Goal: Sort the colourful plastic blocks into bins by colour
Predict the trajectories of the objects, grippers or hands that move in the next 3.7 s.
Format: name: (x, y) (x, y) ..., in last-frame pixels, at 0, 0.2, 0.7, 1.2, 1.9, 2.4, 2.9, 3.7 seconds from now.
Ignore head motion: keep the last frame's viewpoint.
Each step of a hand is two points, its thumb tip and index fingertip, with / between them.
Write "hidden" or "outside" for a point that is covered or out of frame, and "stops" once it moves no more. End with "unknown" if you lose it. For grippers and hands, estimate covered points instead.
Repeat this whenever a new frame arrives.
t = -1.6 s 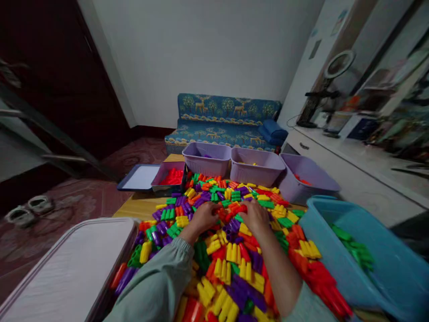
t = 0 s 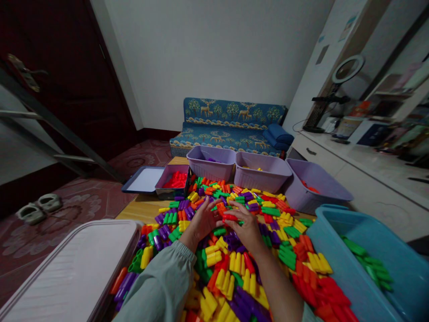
handful of orange blocks: (221, 208) (222, 210) (221, 211) (221, 212) (227, 214) (231, 216) (245, 212) (232, 214)
left hand: (209, 196)/(223, 200) (210, 196)/(224, 200) (221, 211)/(224, 201) (221, 206)/(225, 201) (232, 220)/(234, 209) (227, 209)/(231, 203) (219, 203)/(220, 190) (229, 213)/(224, 208)
right hand: (228, 218)/(225, 214) (232, 214)/(231, 210) (237, 214)/(234, 209) (230, 215)/(231, 207) (231, 222)/(227, 209) (228, 219)/(228, 211) (251, 206)/(246, 202) (234, 213)/(233, 204)

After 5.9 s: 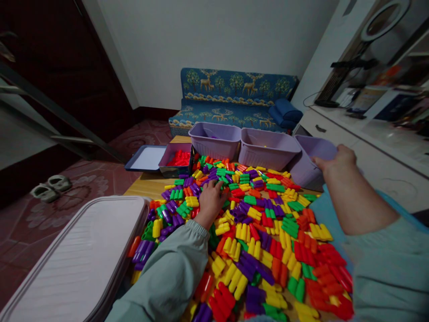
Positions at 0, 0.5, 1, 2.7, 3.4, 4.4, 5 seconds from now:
handful of green blocks: hidden (222, 191) (237, 187) hidden hidden hidden hidden
teal plastic bin: (332, 219) (332, 219) (332, 219) (332, 219) (389, 239) (412, 237) (412, 237)
left hand: (227, 192)/(222, 182) (225, 195)/(221, 184) (223, 189)/(222, 186) (227, 192)/(229, 190) (227, 193)/(229, 190) (227, 201)/(228, 195) unknown

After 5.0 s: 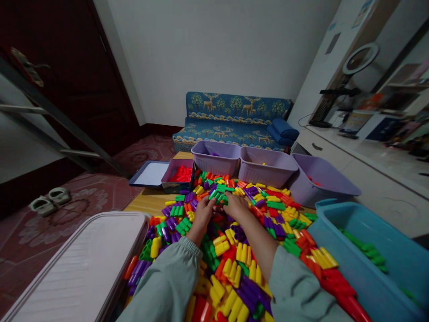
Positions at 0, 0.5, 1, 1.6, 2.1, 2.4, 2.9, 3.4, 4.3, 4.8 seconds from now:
handful of green blocks: (222, 198) (231, 200) (234, 201) (236, 205) (231, 205) (229, 205) (272, 196) (367, 225) hidden hidden
right hand: (225, 206)/(224, 196) (233, 196)/(235, 195) (229, 202)/(234, 196) (246, 193)/(240, 196) (232, 206)/(232, 200) (236, 201)/(235, 199) (271, 190)/(274, 190) (401, 226)/(386, 212) (187, 252)/(196, 236) (161, 296)/(165, 294)

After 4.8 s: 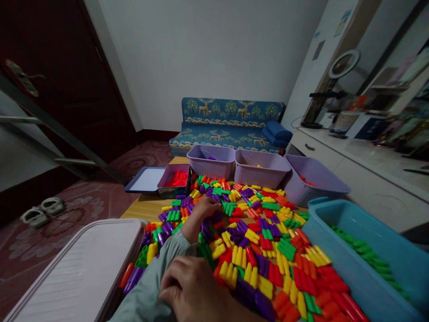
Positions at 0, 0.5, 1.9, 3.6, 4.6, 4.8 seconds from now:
handful of green blocks: hidden hidden (221, 207) (228, 204) (282, 189) (336, 198)
left hand: (220, 205)/(216, 212) (214, 205)/(214, 205) (218, 211)/(216, 200) (220, 207)/(217, 215) (221, 206)/(221, 220) (222, 207)/(221, 220)

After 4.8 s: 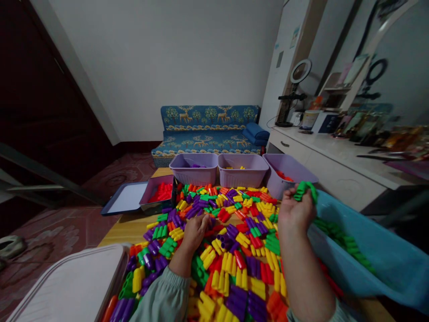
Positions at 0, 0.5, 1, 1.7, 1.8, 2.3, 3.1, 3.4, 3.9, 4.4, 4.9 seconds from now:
handful of green blocks: (305, 191) (324, 209) hidden hidden hidden hidden hidden hidden hidden hidden hidden
left hand: (209, 215)/(210, 227) (209, 215)/(209, 228) (206, 215)/(207, 217) (208, 223)/(207, 214) (206, 222)/(207, 214) (191, 214)/(194, 209) (213, 223)/(208, 210) (214, 223)/(209, 212) (210, 220)/(210, 213) (203, 219)/(206, 214) (203, 224)/(210, 210)
right hand: (304, 187)/(304, 188) (335, 206)/(334, 204) (265, 192)/(264, 190) (224, 221)/(221, 212) (224, 220)/(223, 213) (226, 208)/(226, 211) (226, 209)/(224, 212) (233, 211)/(231, 208) (211, 317)/(200, 287) (223, 216)/(219, 219) (220, 216)/(216, 208)

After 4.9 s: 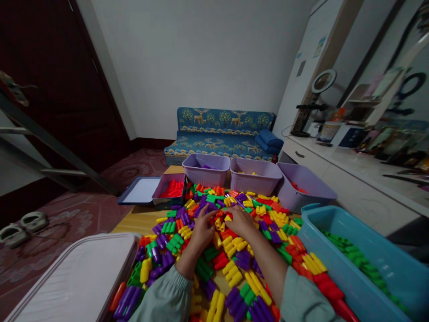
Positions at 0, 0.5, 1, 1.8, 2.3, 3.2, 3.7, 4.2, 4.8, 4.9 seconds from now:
handful of red blocks: hidden (224, 214) (228, 213) (223, 214) (222, 214) (211, 212) (174, 190) (177, 188) stops
left hand: (211, 226)/(218, 212) (219, 222)/(222, 220) (221, 223)/(224, 222) (220, 226)/(223, 224) (216, 211)/(215, 208) (215, 210)/(213, 206) (169, 184)/(170, 185) (174, 180)/(176, 177) (210, 215)/(212, 204) (209, 214)/(213, 205)
right hand: (228, 221)/(225, 212) (231, 210)/(232, 208) (232, 216)/(233, 205) (230, 216)/(228, 211) (231, 216)/(229, 212) (227, 220)/(222, 212) (228, 221)/(224, 216) stops

